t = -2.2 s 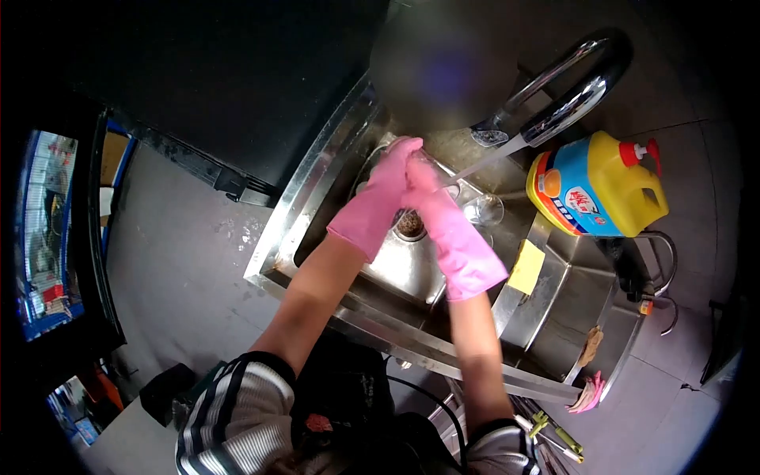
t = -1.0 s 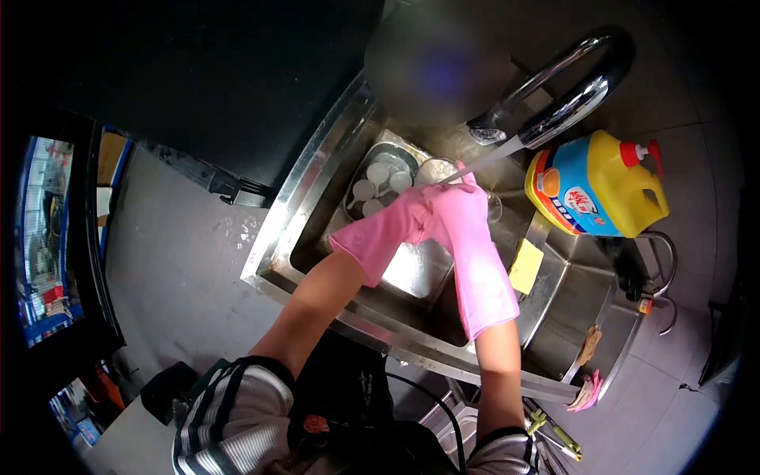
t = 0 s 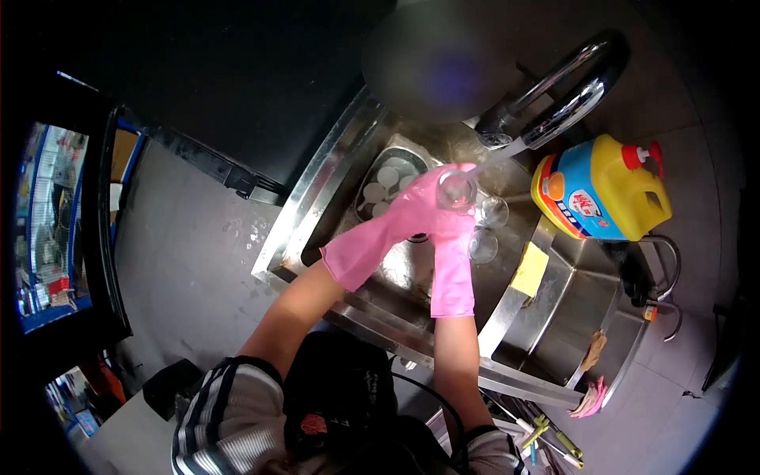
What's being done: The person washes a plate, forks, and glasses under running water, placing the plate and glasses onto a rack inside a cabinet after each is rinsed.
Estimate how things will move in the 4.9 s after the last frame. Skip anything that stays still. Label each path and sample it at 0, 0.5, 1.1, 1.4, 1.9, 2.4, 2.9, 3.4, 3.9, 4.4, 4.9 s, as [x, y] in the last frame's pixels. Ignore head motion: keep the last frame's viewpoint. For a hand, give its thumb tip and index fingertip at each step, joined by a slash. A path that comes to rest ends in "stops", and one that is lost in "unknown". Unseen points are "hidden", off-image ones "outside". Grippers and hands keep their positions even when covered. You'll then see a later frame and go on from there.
clear drinking glass: [456, 190] [418, 167] [465, 180] [425, 181] [417, 173] [361, 234] [83, 217] hidden outside outside hidden
left hand: [471, 211]/[465, 172] [408, 144]/[439, 152] [447, 153]/[477, 170] [431, 163]/[433, 170] [444, 208]/[414, 166] [314, 208]/[374, 206] [63, 213]/[72, 196] unknown
right hand: [457, 184]/[448, 172] [507, 205]/[494, 191] [540, 236]/[532, 224] [508, 251]/[495, 257] [458, 289]/[451, 277] [481, 306]/[471, 291] [513, 312]/[502, 300] [478, 302]/[468, 284] [496, 363]/[492, 347] [448, 418]/[450, 382] [497, 229]/[484, 211]

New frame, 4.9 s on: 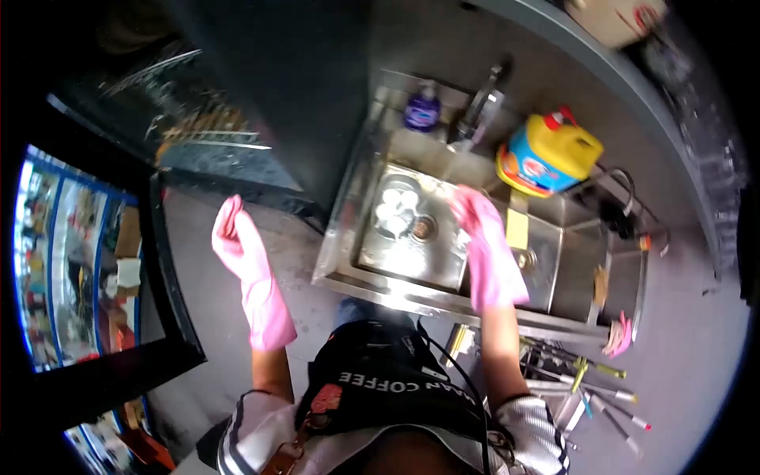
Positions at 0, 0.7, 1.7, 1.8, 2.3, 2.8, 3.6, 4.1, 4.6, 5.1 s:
clear drinking glass: [472, 203] [474, 200] [450, 191] [457, 198] [424, 168] [433, 189] [437, 192] [420, 185] [404, 157] [430, 173]
left hand: [240, 211]/[231, 199] [313, 261]/[305, 255] [459, 196]/[449, 177] [464, 207]/[463, 186] [438, 176]/[435, 182] [421, 179]/[426, 174] [424, 171]/[433, 177] [407, 168]/[417, 167] [423, 158]/[397, 138] [450, 174]/[442, 164]
right hand: [475, 197]/[464, 190] [461, 199]/[472, 200] [464, 196]/[444, 196] [460, 189]/[440, 189] [429, 175]/[416, 173] [430, 194]/[433, 182] [449, 189]/[453, 180] [471, 194]/[468, 185] [472, 217]/[468, 210] [472, 191]/[465, 189]

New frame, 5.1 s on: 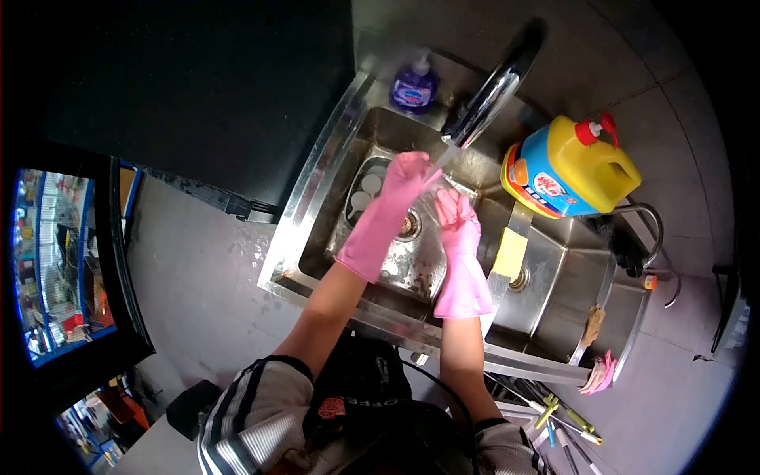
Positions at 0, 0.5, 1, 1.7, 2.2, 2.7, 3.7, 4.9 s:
clear drinking glass: [412, 169] [410, 176] [413, 186] [422, 178] [415, 178] [413, 188] [435, 207] [433, 197]
left hand: [435, 176]/[428, 161] [425, 179]/[424, 175] [402, 173]/[417, 174] [390, 158]/[400, 158] [386, 150]/[397, 155] [391, 168]/[415, 167] [426, 173]/[434, 169] [445, 175]/[435, 182]
right hand: [462, 199]/[454, 195] [458, 196]/[455, 198] [411, 199]/[404, 190] [398, 175]/[396, 177] [391, 178]/[388, 176] [432, 198]/[436, 183] [429, 219]/[424, 199] [452, 195]/[434, 187]

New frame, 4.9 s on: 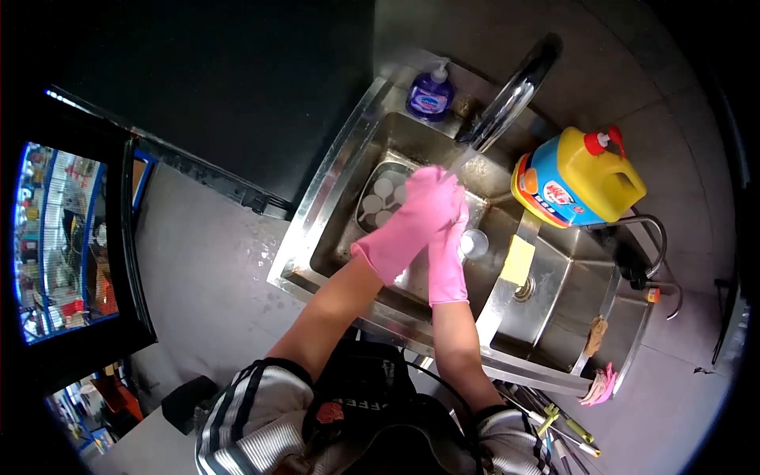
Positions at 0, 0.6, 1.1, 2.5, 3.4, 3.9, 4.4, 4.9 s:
clear drinking glass: [445, 202] [454, 203] [448, 207] [429, 188] [453, 191] [448, 198] [438, 195] [428, 187]
left hand: [459, 179]/[448, 186] [472, 189]/[475, 183] [451, 168]/[448, 166] [409, 156]/[414, 159] [451, 194]/[464, 184] [445, 196]/[450, 181] [436, 186]/[446, 178] [378, 187]/[392, 186]
right hand: [464, 201]/[446, 192] [476, 203]/[454, 188] [473, 197]/[463, 194] [413, 174]/[417, 173] [430, 203]/[473, 163] [427, 216]/[458, 177] [414, 207]/[439, 175] [412, 191]/[443, 160]

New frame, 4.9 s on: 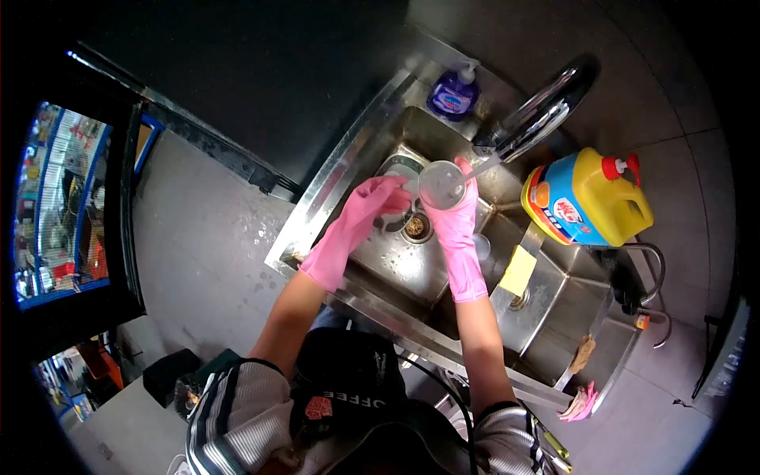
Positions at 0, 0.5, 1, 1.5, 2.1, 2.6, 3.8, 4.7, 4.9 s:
clear drinking glass: [442, 186] [460, 181] [437, 202] [437, 197] [428, 184] [447, 194] [384, 183] [137, 213] [137, 202]
left hand: [392, 181]/[405, 181] [370, 192]/[385, 191] [357, 194]/[373, 193] [355, 202]/[371, 201] [397, 196]/[396, 183] [440, 166]/[451, 164] [394, 182]/[389, 155] [116, 206]/[128, 193] [116, 195]/[130, 181]
right hand: [425, 188]/[461, 162] [441, 184]/[478, 167] [411, 208]/[451, 186] [436, 190]/[460, 180] [463, 185]/[447, 179] [466, 208]/[478, 199] [471, 251]/[459, 239] [99, 152]/[119, 100] [162, 51]/[221, 12]

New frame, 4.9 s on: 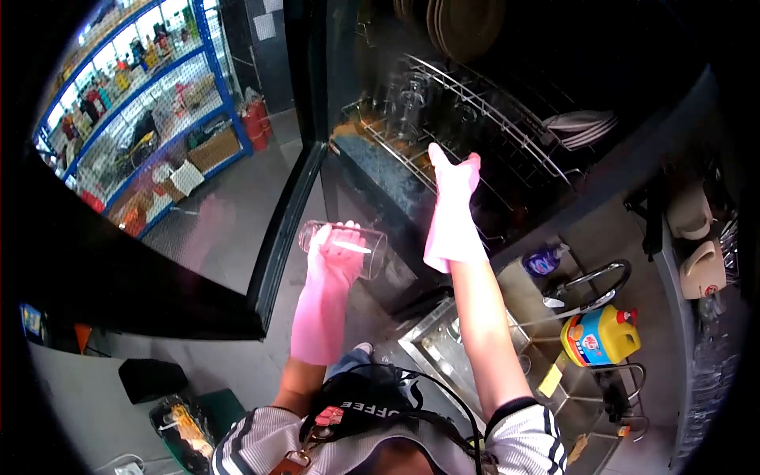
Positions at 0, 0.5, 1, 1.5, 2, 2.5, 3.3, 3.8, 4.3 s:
clear drinking glass: [461, 123] [460, 127] [474, 135] [454, 161] [416, 167] [441, 145] [456, 140] [461, 136] hidden
clear drinking glass: [344, 248] [336, 241] [339, 233] [352, 162] [371, 91] [428, 104] [451, 114] [456, 113] [461, 103]
left hand: [322, 226]/[340, 225] [317, 219]/[333, 217] [320, 210]/[338, 209] [331, 140]/[351, 128] [400, 105]/[394, 78] [459, 132]/[448, 89] [470, 135]/[445, 101] [478, 123]/[479, 100] [470, 110]/[466, 90]
right hand: [433, 150]/[477, 156] [431, 141]/[463, 143] [450, 136]/[474, 149] [422, 176]/[444, 163] [391, 202]/[427, 174] [427, 147]/[442, 131] [463, 136]/[449, 126] [450, 129]/[453, 123] [445, 129]/[460, 133]

